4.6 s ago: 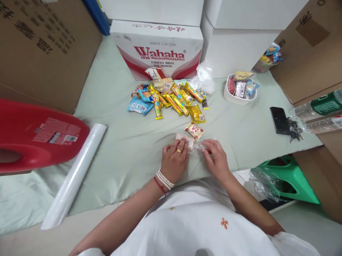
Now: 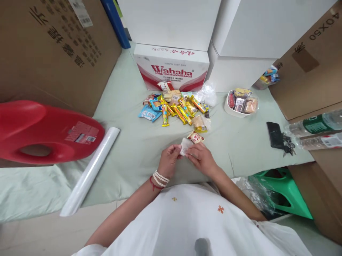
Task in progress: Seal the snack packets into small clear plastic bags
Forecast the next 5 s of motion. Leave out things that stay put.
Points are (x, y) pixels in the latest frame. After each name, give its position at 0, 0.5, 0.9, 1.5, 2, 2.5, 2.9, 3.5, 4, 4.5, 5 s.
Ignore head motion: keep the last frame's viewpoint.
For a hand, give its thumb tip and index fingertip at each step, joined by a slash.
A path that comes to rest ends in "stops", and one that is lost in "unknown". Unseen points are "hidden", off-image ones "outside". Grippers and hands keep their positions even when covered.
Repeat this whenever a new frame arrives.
clear plastic sheet: (186, 147) (193, 150) (196, 158) (196, 153) (196, 143) (188, 154) (188, 152) (194, 158) (199, 154) (199, 150) (196, 146)
left hand: (184, 147)/(182, 150) (187, 150)/(183, 152) (176, 155)/(173, 157) (188, 151)/(185, 154) (183, 151)/(180, 151) (169, 140)/(177, 143) (182, 148)/(177, 148) (184, 148)/(188, 146) (183, 144)/(180, 146) (198, 150)/(195, 147) (184, 140)/(179, 137)
right hand: (188, 155)/(186, 153) (202, 146)/(203, 150) (209, 144)/(210, 148) (210, 149)/(210, 146) (210, 148)/(208, 144) (193, 145)/(195, 151) (196, 149)/(196, 151) (201, 153)/(197, 150) (210, 150)/(206, 149) (208, 150)/(205, 149) (212, 150)/(210, 149)

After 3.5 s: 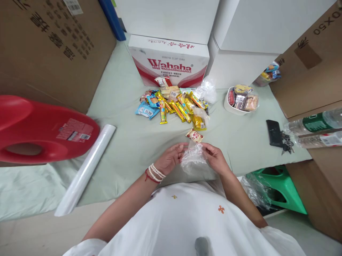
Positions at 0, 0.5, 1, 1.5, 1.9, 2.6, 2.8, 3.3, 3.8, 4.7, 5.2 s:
clear plastic sheet: (193, 156) (198, 153) (199, 148) (195, 144) (199, 139) (198, 131) (197, 129) (187, 136) (182, 139) (179, 148) (176, 159)
left hand: (183, 146)/(186, 144) (181, 143)/(179, 144) (197, 148)/(194, 145) (183, 138)/(178, 135) (187, 140)/(187, 142) (186, 143)/(186, 137) (190, 143)/(189, 140) (174, 139)/(172, 137) (163, 136)/(159, 132) (163, 147)/(163, 153) (157, 154)/(150, 150)
right hand: (200, 151)/(196, 148) (209, 148)/(206, 148) (207, 148)/(205, 147) (211, 148)/(209, 147) (217, 151)/(214, 149) (210, 132)/(207, 128) (185, 141)/(186, 138) (202, 133)/(203, 136) (215, 125)/(207, 129) (204, 146)/(204, 152) (193, 153)/(194, 151)

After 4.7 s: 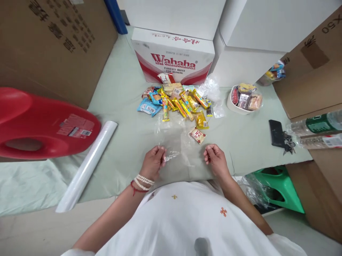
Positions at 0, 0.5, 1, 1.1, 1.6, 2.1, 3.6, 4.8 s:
clear plastic sheet: (182, 146) (179, 157) (191, 158) (192, 159) (196, 163) (179, 152) (180, 155) (180, 157)
wide yellow snack packet: (201, 120) (201, 120) (201, 120) (201, 120) (201, 120) (201, 120) (201, 120) (215, 122)
left hand: (166, 145)/(165, 151) (159, 152)/(153, 147) (169, 153)/(173, 149) (164, 148)/(165, 144) (193, 169)/(190, 166) (159, 143)/(151, 138) (157, 140)/(155, 128) (167, 163)/(167, 145)
right hand: (207, 145)/(207, 151) (196, 151)/(197, 150) (199, 158)/(199, 155) (201, 160)/(201, 156) (202, 164)/(201, 155) (200, 166)/(199, 156) (168, 186)/(160, 186) (213, 130)/(215, 117)

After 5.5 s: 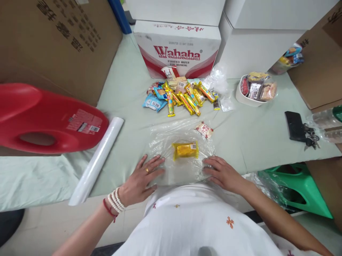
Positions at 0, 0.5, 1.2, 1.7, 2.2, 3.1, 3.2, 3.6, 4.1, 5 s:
clear plastic sheet: (183, 152) (181, 142) (176, 144) (177, 145) (181, 146) (186, 144) (190, 145) (193, 145) (176, 146) (277, 76)
wide yellow snack packet: (185, 150) (185, 150) (185, 150) (188, 149) (186, 146) (185, 144) (189, 146) (190, 146) (176, 147) (275, 78)
left hand: (154, 184)/(165, 173) (156, 143)/(153, 143) (157, 140)/(158, 135) (179, 154)/(188, 148) (176, 160)/(182, 159) (184, 153)/(190, 143) (184, 153)/(188, 143) (184, 153)/(188, 144) (166, 157)/(173, 146) (178, 145)/(178, 147)
right hand: (210, 179)/(203, 172) (205, 137)/(205, 138) (188, 131)/(184, 131) (188, 129)/(185, 130) (186, 158)/(176, 155) (191, 156)/(184, 151) (197, 150)/(192, 145) (202, 143)/(202, 144) (177, 157)/(175, 145) (286, 80)/(277, 81)

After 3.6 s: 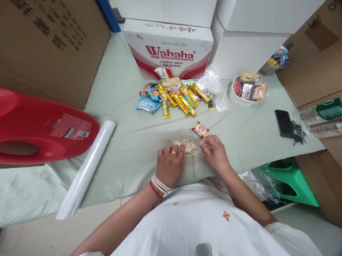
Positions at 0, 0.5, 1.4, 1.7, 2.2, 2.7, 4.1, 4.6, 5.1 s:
clear plastic sheet: (190, 147) (172, 149) (267, 78) (252, 78) (257, 78) (257, 78) (257, 78) (257, 78) (254, 80)
wide yellow snack packet: (186, 148) (173, 149) (265, 80) (251, 78) (257, 78) (257, 78) (257, 78) (257, 78) (252, 80)
folded clear plastic strip: (221, 103) (221, 103) (221, 103) (221, 103) (220, 103) (203, 130) (199, 152) (193, 148) (200, 150)
left hand: (181, 155)/(185, 146) (163, 160)/(169, 148) (175, 148)/(174, 150) (161, 159)/(161, 160) (151, 157)/(152, 160) (185, 142)/(182, 141) (185, 128)/(186, 133) (152, 131)/(141, 124) (185, 130)/(183, 132)
right hand: (199, 144)/(199, 145) (174, 160)/(171, 147) (274, 81)/(266, 82) (253, 78)/(255, 79) (229, 94)/(228, 96) (207, 132)/(204, 133) (193, 130)/(190, 132) (245, 102)/(266, 90) (241, 97)/(234, 93)

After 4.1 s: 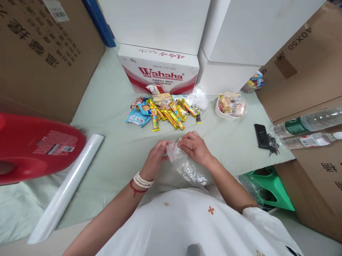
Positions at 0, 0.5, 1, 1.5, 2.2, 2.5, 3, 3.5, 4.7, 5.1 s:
clear plastic sheet: (233, 105) (233, 105) (232, 103) (195, 141) (197, 153) (196, 149) (197, 144) (214, 137) (233, 100) (239, 101)
wide yellow snack packet: (233, 105) (233, 105) (231, 103) (197, 143) (197, 153) (196, 149) (196, 143) (214, 137) (233, 100) (239, 102)
folded clear plastic strip: (185, 165) (179, 162) (186, 164) (186, 157) stops
left hand: (171, 145)/(173, 148) (140, 147)/(130, 140) (171, 147)/(170, 147) (195, 139)/(193, 134) (194, 148)/(198, 151) (195, 152)/(196, 144) (194, 150)/(196, 140) (194, 167)/(205, 156) (168, 166)/(174, 164) (164, 167)/(171, 165)
right hand: (179, 145)/(176, 147) (227, 118)/(243, 110) (224, 114)/(218, 110) (202, 161)/(192, 156) (203, 157)/(195, 157) (203, 158)/(197, 158) (199, 150)/(203, 149) (220, 138)/(220, 135) (225, 110)/(225, 107) (235, 115)/(232, 112)

